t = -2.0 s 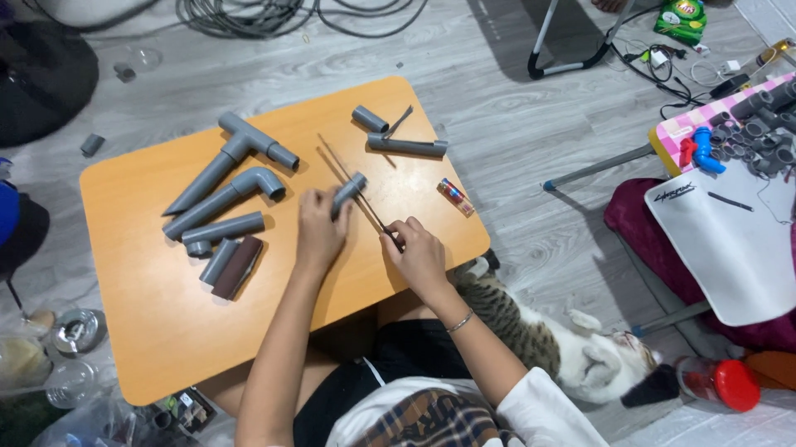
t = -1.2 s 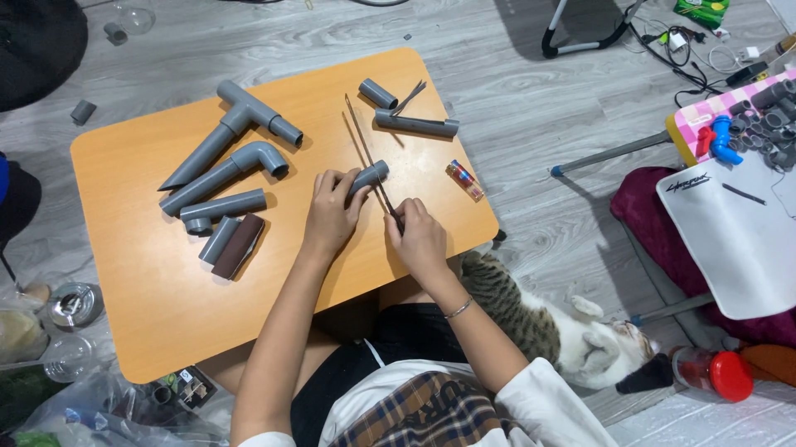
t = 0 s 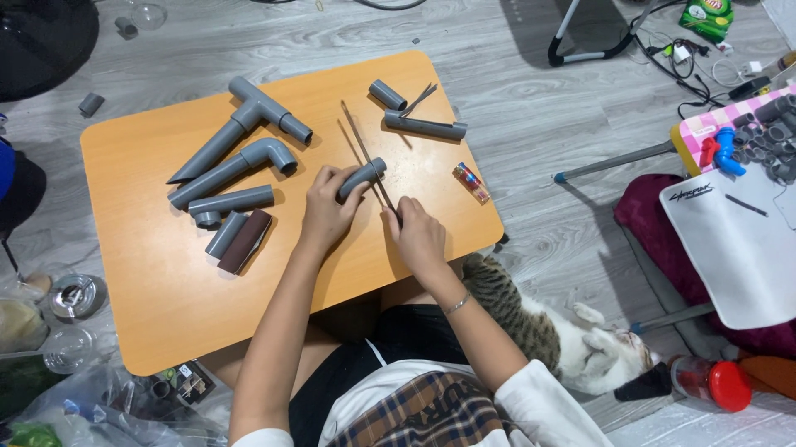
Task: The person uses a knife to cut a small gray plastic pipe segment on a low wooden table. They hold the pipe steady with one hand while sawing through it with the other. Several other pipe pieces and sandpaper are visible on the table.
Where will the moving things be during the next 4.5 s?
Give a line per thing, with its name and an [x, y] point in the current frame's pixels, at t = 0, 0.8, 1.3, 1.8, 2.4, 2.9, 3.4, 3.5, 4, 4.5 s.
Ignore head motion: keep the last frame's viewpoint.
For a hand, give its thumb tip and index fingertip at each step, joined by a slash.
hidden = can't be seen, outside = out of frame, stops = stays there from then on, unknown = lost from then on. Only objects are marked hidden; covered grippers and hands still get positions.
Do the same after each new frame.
left hand: [368, 184]/[359, 168] [355, 180]/[345, 165] [367, 187]/[357, 171] [369, 196]/[361, 181] [359, 187]/[349, 174] [353, 183]/[344, 169] [359, 185]/[350, 169] [363, 187]/[355, 171] [351, 180]/[340, 165] [355, 185]/[346, 165]
right hand: [382, 209]/[399, 222] [391, 235]/[400, 238] [383, 204]/[390, 208] [383, 208]/[394, 211] [387, 217]/[398, 226] [393, 234]/[402, 235] [389, 220]/[396, 224] [386, 215]/[395, 218] [387, 230]/[395, 234] [387, 215]/[397, 218]

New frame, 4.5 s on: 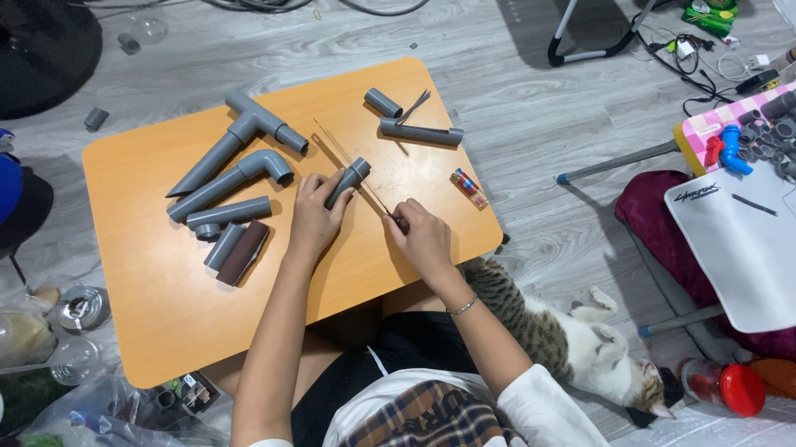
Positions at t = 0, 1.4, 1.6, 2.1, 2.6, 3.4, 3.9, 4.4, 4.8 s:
short gray plastic pipe segment: [348, 180] [355, 182] [352, 179] [360, 185] [358, 181] [359, 187] [355, 181] [373, 191] [357, 176]
long thin knife with dark handle: [361, 180] [360, 169] [369, 184] [364, 169] [367, 175] [367, 173] [378, 195] [382, 182] [369, 181]
left hand: [352, 191]/[343, 172] [357, 190]/[347, 174] [352, 188]/[342, 171] [362, 195]/[353, 176] [357, 191]/[349, 175] [363, 197]/[355, 176] [356, 190]/[346, 172] [374, 204]/[369, 182] [358, 190]/[350, 172]
right hand: [384, 220]/[394, 223] [378, 212]/[389, 215] [387, 231]/[398, 235] [381, 213]/[393, 216] [385, 220]/[395, 223] [385, 219]/[396, 220] [402, 249]/[405, 238] [399, 233]/[403, 231] [394, 232]/[399, 229]

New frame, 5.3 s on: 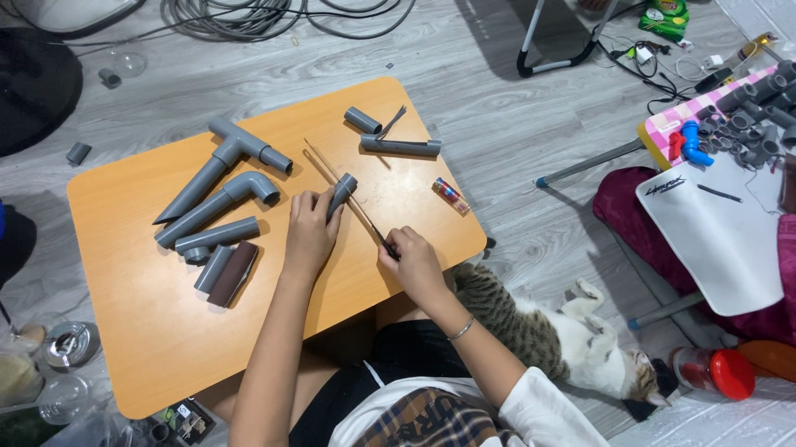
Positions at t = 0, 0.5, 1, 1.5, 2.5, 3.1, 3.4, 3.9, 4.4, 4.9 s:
right hand: [381, 249]/[390, 249] [379, 249]/[389, 246] [379, 248]/[389, 245] [375, 233]/[386, 236] [385, 256]/[399, 261] [389, 247]/[403, 252] [384, 254]/[399, 258] [382, 251]/[397, 259] [382, 253]/[395, 264] [388, 243]/[402, 249]

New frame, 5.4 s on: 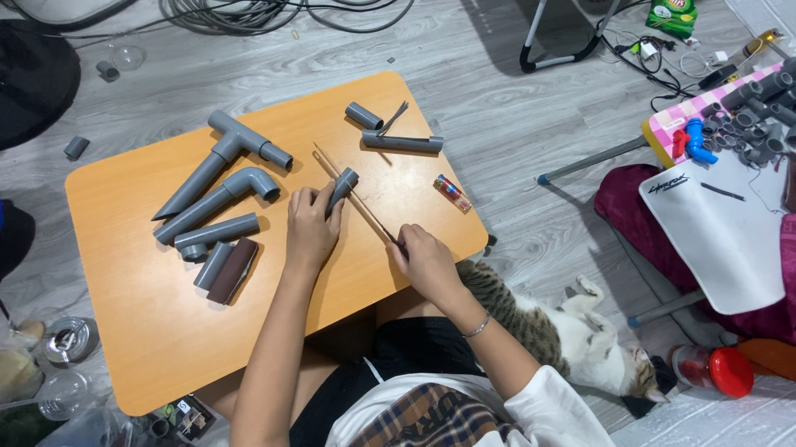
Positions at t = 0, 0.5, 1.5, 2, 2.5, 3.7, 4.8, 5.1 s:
long thin knife with dark handle: [361, 201] [366, 200] [348, 181] [357, 200] [352, 202] [353, 195] [352, 200] [353, 203]
right hand: [391, 247]/[402, 250] [393, 245]/[404, 246] [370, 225]/[378, 227] [386, 242]/[394, 248] [378, 243]/[385, 247] [371, 237]/[378, 242] [366, 240]/[376, 240] [367, 248]/[379, 246]

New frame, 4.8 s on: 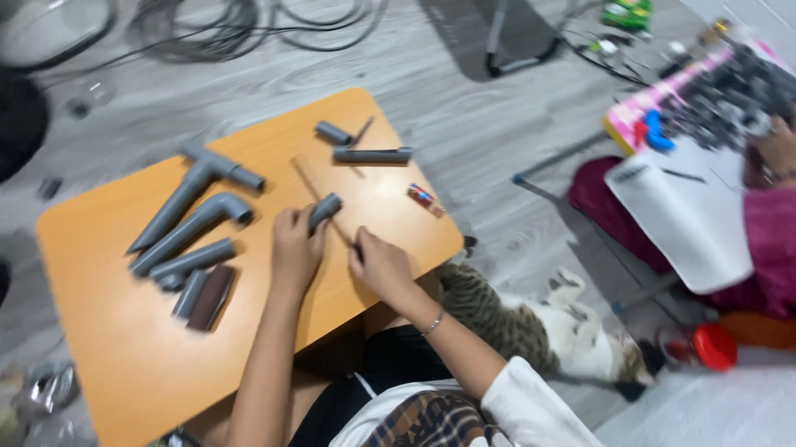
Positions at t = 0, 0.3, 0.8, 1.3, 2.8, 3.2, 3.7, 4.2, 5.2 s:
short gray plastic pipe segment: [323, 211] [321, 216] [327, 217] [330, 213] [335, 215] [330, 210] [325, 209] [331, 215] [339, 216]
long thin knife with dark handle: [332, 214] [333, 216] [342, 225] [339, 214] [347, 222] [340, 211] [342, 224] [343, 221] [339, 207]
left hand: [325, 223]/[314, 208] [326, 225]/[310, 213] [330, 227]/[318, 218] [333, 223]/[319, 215] [340, 224]/[328, 211] [333, 221]/[320, 209] [329, 220]/[314, 208] [334, 227]/[321, 215] [345, 228]/[328, 214]
right hand: [349, 252]/[359, 251] [351, 259]/[363, 256] [355, 256]/[369, 252] [358, 255]/[366, 256] [361, 254]/[368, 258] [358, 254]/[364, 255] [369, 268]/[374, 268] [363, 260]/[369, 260] [364, 250]/[370, 253]

